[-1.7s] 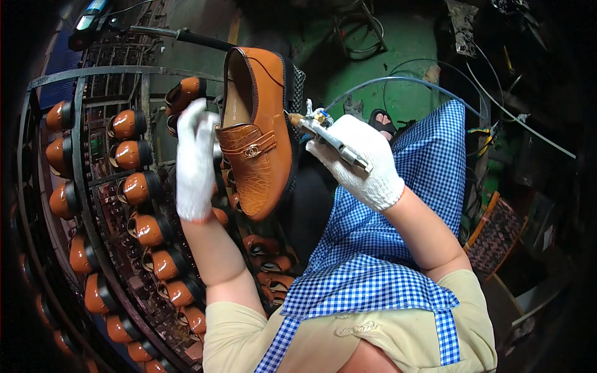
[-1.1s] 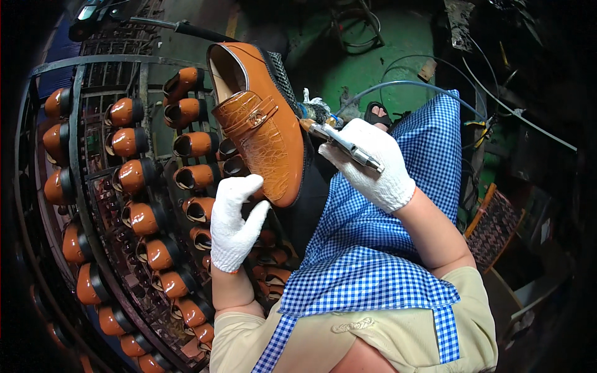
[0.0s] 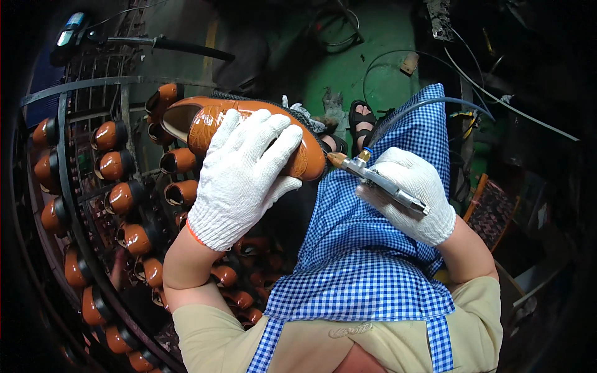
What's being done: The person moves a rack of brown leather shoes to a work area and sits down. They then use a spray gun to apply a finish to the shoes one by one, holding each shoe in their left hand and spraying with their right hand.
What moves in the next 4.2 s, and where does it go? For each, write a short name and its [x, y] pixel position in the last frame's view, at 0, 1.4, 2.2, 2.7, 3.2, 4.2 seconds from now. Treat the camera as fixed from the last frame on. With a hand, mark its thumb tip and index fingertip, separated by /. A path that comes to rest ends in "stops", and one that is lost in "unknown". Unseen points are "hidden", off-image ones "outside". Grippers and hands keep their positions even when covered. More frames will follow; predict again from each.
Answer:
metal spray gun: [377, 181] [291, 136] [302, 179] [328, 100] [304, 105] [311, 104]
brown leather loafer: [244, 136] [227, 132] [223, 132] [219, 129] [244, 258] [251, 192]
left hand: [286, 182]/[295, 130] [230, 49]/[200, 60] [223, 49]/[198, 62] [234, 206]/[220, 191] [257, 295]/[248, 290] [255, 196]/[245, 197]
right hand: [356, 193]/[368, 184] [274, 144]/[284, 135] [289, 185]/[299, 170] [317, 112]/[319, 106] [285, 121]/[294, 94] [292, 112]/[299, 102]

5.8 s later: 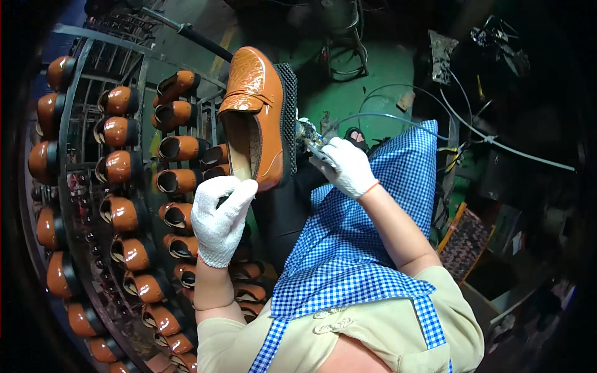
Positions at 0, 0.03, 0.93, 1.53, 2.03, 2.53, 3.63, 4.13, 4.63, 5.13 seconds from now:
metal spray gun: [319, 153] [321, 154] [325, 177] [348, 186] [367, 150] [337, 103] [315, 169] [342, 192] [368, 205] [389, 158]
brown leather loafer: [252, 117] [252, 117] [247, 122] [255, 125] [300, 109] [259, 125] [251, 130] [254, 135] [261, 134] [280, 116]
black mesh swivel platform: [286, 117] [286, 117] [281, 110] [284, 113] [318, 116] [292, 113] [295, 104] [281, 99] [277, 100] [286, 110]
left hand: [246, 198]/[253, 184] [245, 198]/[252, 184] [244, 200]/[254, 186] [267, 186]/[282, 165] [309, 112]/[313, 88] [290, 49]/[275, 47] [225, 201]/[220, 173] [255, 208]/[278, 186] [285, 196]/[316, 164] [329, 129]/[330, 89]
right hand: [315, 162]/[320, 151] [314, 164]/[318, 152] [310, 187]/[314, 176] [332, 194]/[339, 188] [349, 154]/[354, 146] [319, 108]/[325, 103] [301, 177]/[308, 168] [325, 201]/[335, 196] [352, 216]/[361, 210] [372, 165]/[380, 161]

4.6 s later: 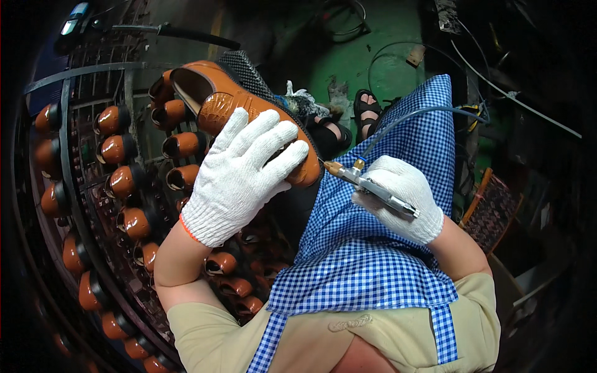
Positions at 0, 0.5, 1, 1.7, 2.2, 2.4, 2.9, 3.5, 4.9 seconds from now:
metal spray gun: [369, 186] [388, 130] [320, 69] [301, 126] [307, 172] [350, 115] [346, 89] [310, 99] [360, 82]
brown leather loafer: [244, 121] [255, 100] [236, 99] [234, 105] [234, 105] [226, 107] [240, 103] [248, 125] hidden
black mesh swivel platform: [254, 82] [267, 89] [279, 96] [275, 88] [272, 88] [268, 102] stops
left hand: [275, 185]/[299, 147] [308, 106]/[299, 59] [267, 26]/[232, 30] [244, 27]/[207, 32] [239, 26]/[206, 33] [192, 65]/[176, 54] [244, 172]/[236, 158] [273, 213]/[250, 211] [260, 146]/[244, 147]
right hand: [352, 201]/[362, 192] [367, 141]/[377, 134] [299, 76]/[308, 71] [287, 136]/[288, 122] [293, 177]/[304, 165] [345, 125]/[346, 112] [329, 96]/[331, 88] [276, 134]/[294, 104] [343, 95]/[348, 71]

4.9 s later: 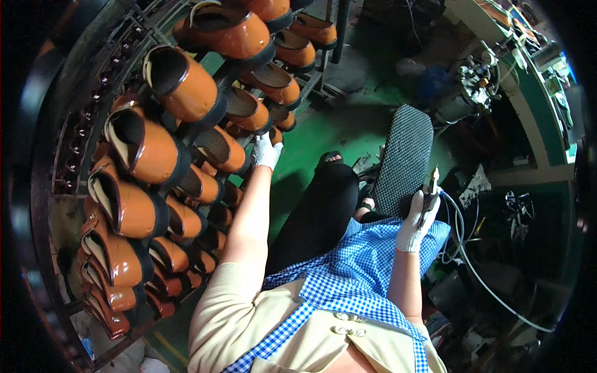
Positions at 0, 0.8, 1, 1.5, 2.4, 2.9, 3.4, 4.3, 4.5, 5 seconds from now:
metal spray gun: [430, 194] [412, 185] [407, 193] [388, 201] [396, 219] [403, 239] [423, 240] [413, 195] [407, 205] [408, 227]
brown leather loafer: [271, 136] [371, 138] [394, 146] [383, 139] [378, 137] [393, 149] [423, 165] [396, 140] [372, 130] [395, 149]
black mesh swivel platform: [403, 160] [403, 160] [403, 160] [403, 160] [403, 152] [410, 162] [432, 167] [428, 150] [406, 143] [416, 147]
left hand: [280, 143]/[266, 129] [363, 217]/[356, 205] [376, 220]/[379, 206] [336, 207]/[366, 202] [328, 207]/[361, 204] [362, 213]/[392, 212] [419, 196]/[455, 194] [397, 112]/[389, 81] [322, 152]/[326, 123] [350, 204]/[385, 197]
right hand: [419, 192]/[426, 182] [401, 184]/[407, 177] [394, 191]/[402, 184] [380, 206]/[390, 203] [388, 220]/[391, 214] [394, 241]/[398, 236] [415, 237]/[419, 233] [404, 193]/[410, 186] [399, 204]/[405, 198] [400, 228]/[404, 226]

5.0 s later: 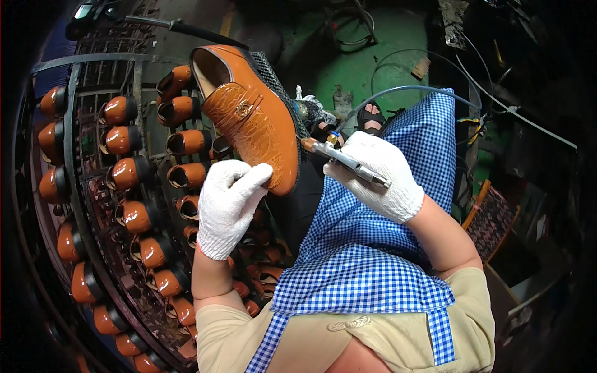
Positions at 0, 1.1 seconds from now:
metal spray gun: [343, 160] [379, 104]
brown leather loafer: [247, 117] [264, 95]
left hand: [257, 194]/[265, 170] [316, 89]/[296, 59]
right hand: [328, 172]/[338, 163] [360, 112]/[367, 104]

